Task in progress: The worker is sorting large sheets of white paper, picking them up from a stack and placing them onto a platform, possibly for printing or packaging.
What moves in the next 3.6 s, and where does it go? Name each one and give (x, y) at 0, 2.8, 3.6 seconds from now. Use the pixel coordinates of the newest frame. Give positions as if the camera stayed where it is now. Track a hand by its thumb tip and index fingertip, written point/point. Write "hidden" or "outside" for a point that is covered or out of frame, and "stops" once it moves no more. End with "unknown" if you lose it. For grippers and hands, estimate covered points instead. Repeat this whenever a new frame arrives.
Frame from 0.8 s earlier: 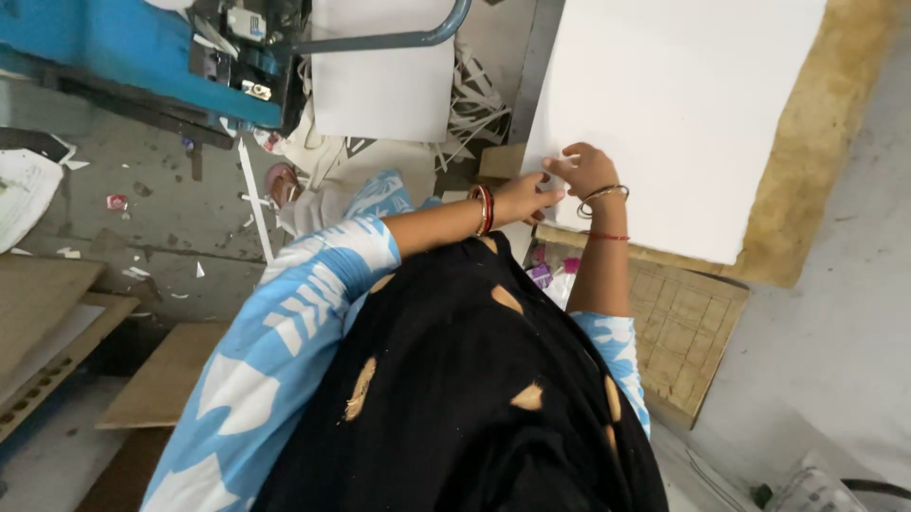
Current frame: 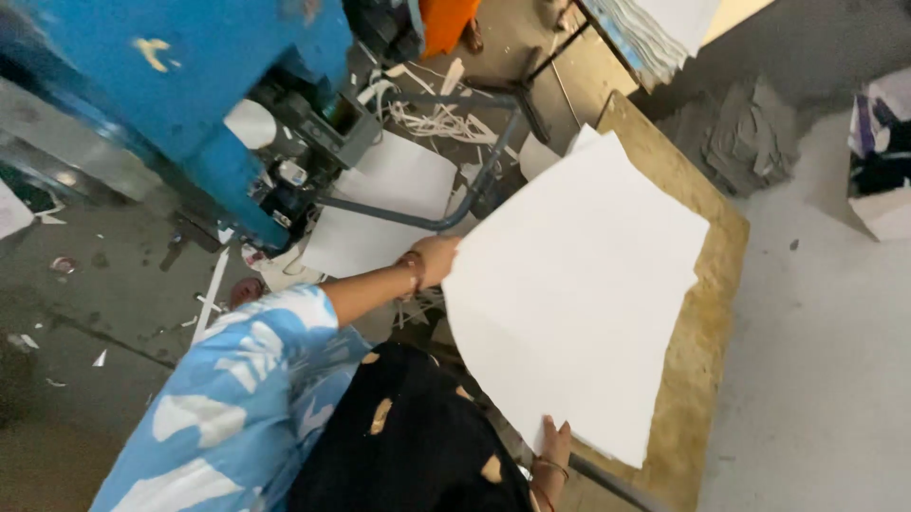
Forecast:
large white paper sheet: (562, 292) outside outside
large white paper sheet: hidden (493, 222) (612, 299)
left hand: (458, 254)/(464, 253) (317, 128)/(315, 91) (523, 346)/(519, 327)

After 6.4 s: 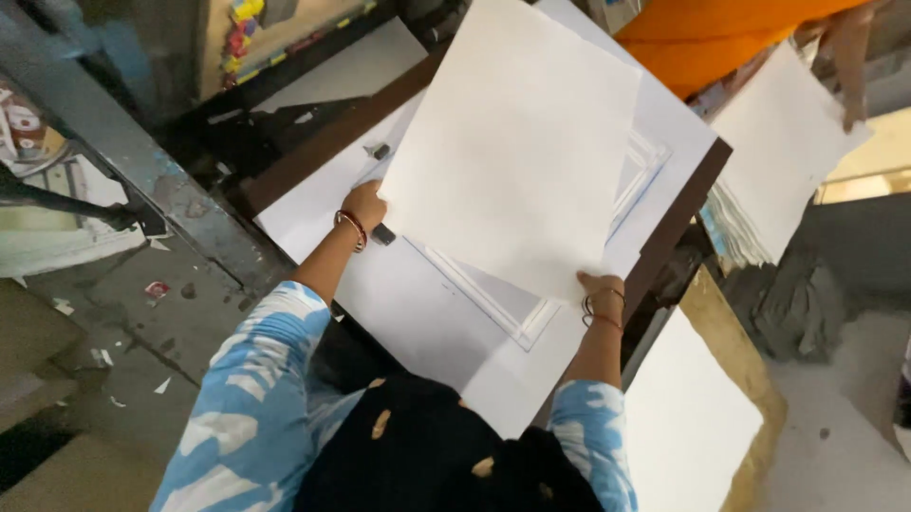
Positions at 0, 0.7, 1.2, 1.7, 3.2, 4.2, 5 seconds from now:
large white paper sheet: (512, 149) (536, 188) (729, 144) stops
large white paper sheet: (680, 427) (680, 427) (680, 427) (689, 438) (686, 418) (663, 386) (502, 162)
left hand: (389, 203)/(395, 193) (376, 190)/(367, 192) (366, 173)/(342, 144) (456, 277)/(463, 272) (583, 449)/(570, 438) (578, 295)/(594, 291) (353, 167)/(348, 164)
right hand: (578, 274)/(599, 286) (564, 311)/(580, 318) (619, 446)/(630, 455) (575, 455)/(590, 457) (582, 409)/(588, 418) (607, 500)/(618, 495) (525, 301)/(542, 294)

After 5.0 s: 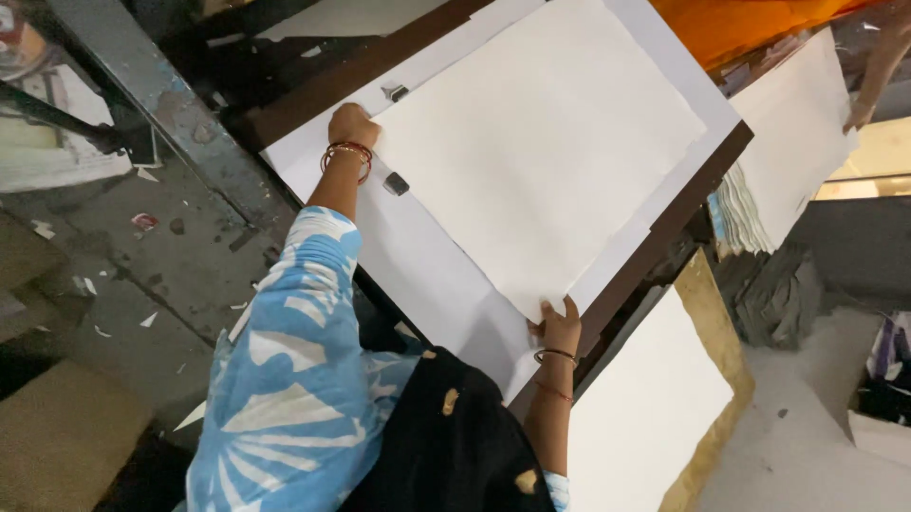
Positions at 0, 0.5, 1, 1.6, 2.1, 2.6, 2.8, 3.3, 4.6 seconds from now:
large white paper sheet: (541, 149) (521, 154) stops
large white paper sheet: (643, 412) (643, 412) (642, 442) (646, 430) (648, 419) (636, 393) (627, 383) (635, 404) (554, 150)
left hand: (373, 131)/(367, 126) (344, 127)/(332, 108) (498, 278)/(510, 265) (574, 426)/(585, 415) (536, 421)/(537, 404) (522, 410)/(529, 384) (496, 367)/(503, 350) (581, 391)/(588, 384) (403, 129)/(401, 117)
right hand: (543, 306)/(559, 297) (571, 431)/(584, 443) (536, 434)/(555, 454) (539, 410)/(558, 423) (557, 410)/(568, 413) outside outside outside/(573, 510) (565, 283)/(593, 276)

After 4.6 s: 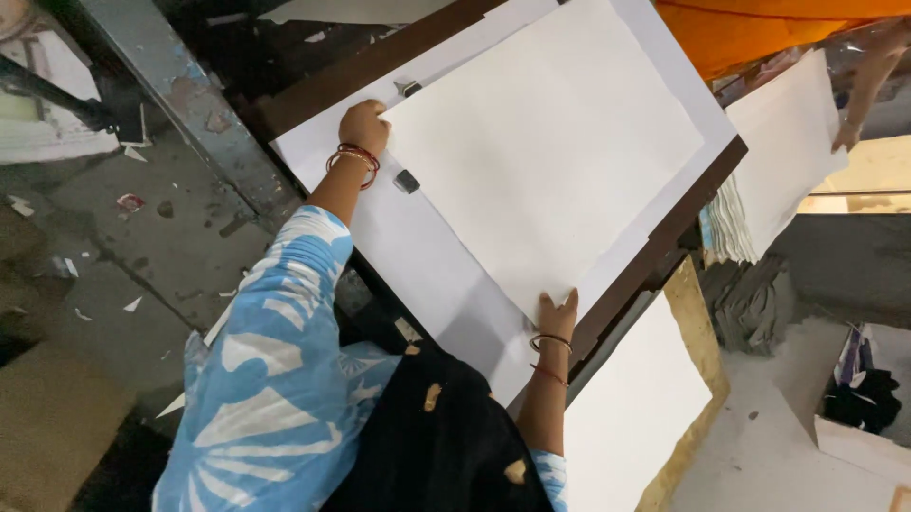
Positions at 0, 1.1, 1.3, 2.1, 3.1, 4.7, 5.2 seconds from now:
large white paper sheet: (544, 154) (817, 174) stops
large white paper sheet: (633, 412) (633, 412) (632, 436) (644, 427) (659, 432) (575, 186) (553, 226)
right hand: (544, 293)/(573, 287) (541, 449)/(546, 463) (523, 424)/(548, 440) (551, 408)/(556, 408) (549, 405)/(560, 405) (552, 307)/(567, 300) (592, 396)/(590, 398)

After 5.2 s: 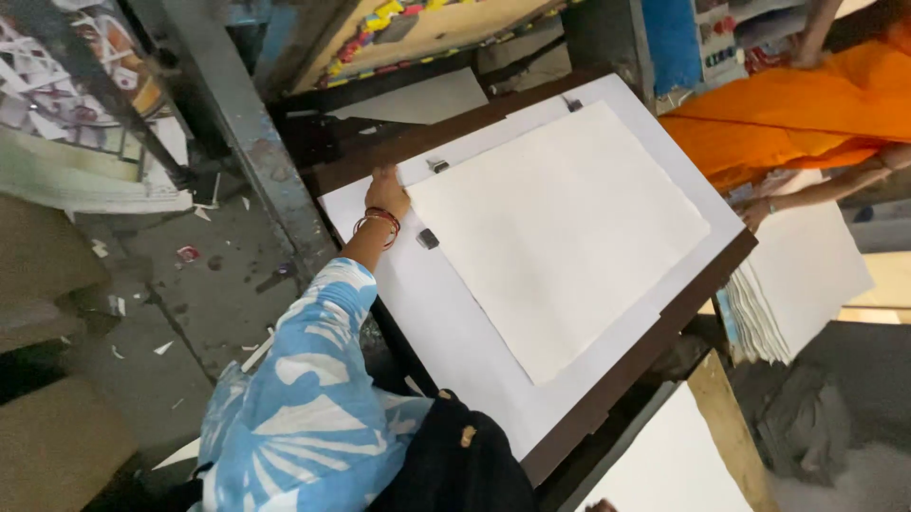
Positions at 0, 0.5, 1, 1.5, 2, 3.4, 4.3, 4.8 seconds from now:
large white paper sheet: (676, 469) (676, 469) outside outside outside (594, 221) (788, 244) (788, 244)
left hand: (404, 188)/(397, 170) (459, 176)/(457, 148) (540, 485)/(551, 472) (509, 510)/(511, 499) outside/(545, 508) (476, 163)/(465, 158) (410, 166)/(391, 129) unknown

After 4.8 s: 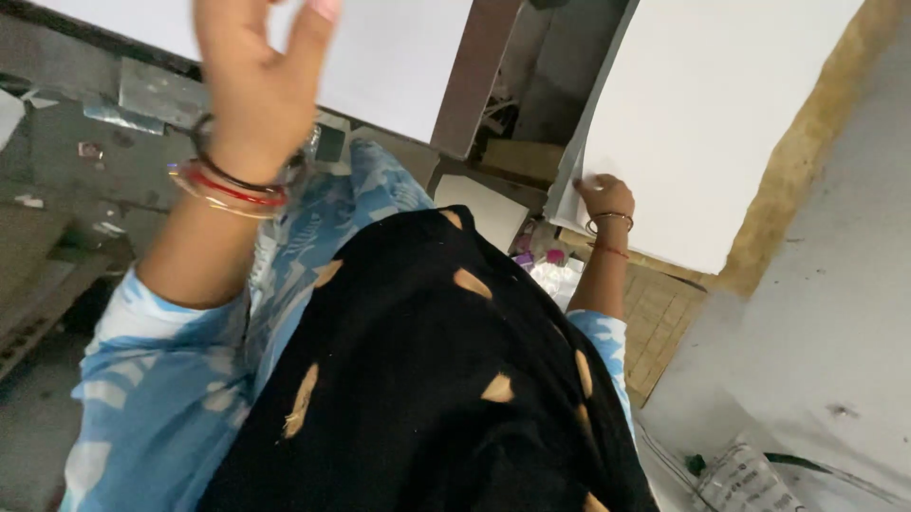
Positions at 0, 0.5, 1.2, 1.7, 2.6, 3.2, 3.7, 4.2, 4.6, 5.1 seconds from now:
large white paper sheet: (705, 114) (725, 131) (713, 74) (631, 107) outside outside outside outside hidden hidden
large white paper sheet: hidden hidden hidden hidden (622, 94) (622, 94) (622, 94) (719, 155) (735, 178) (726, 179)
right hand: (575, 182)/(596, 181) (594, 176)/(609, 178) (627, 177)/(620, 177) (611, 249)/(606, 247) outside (459, 27)/outside (596, 132)/(615, 130) (573, 213)/(603, 206) (577, 196)/(606, 186) (570, 183)/(599, 173)

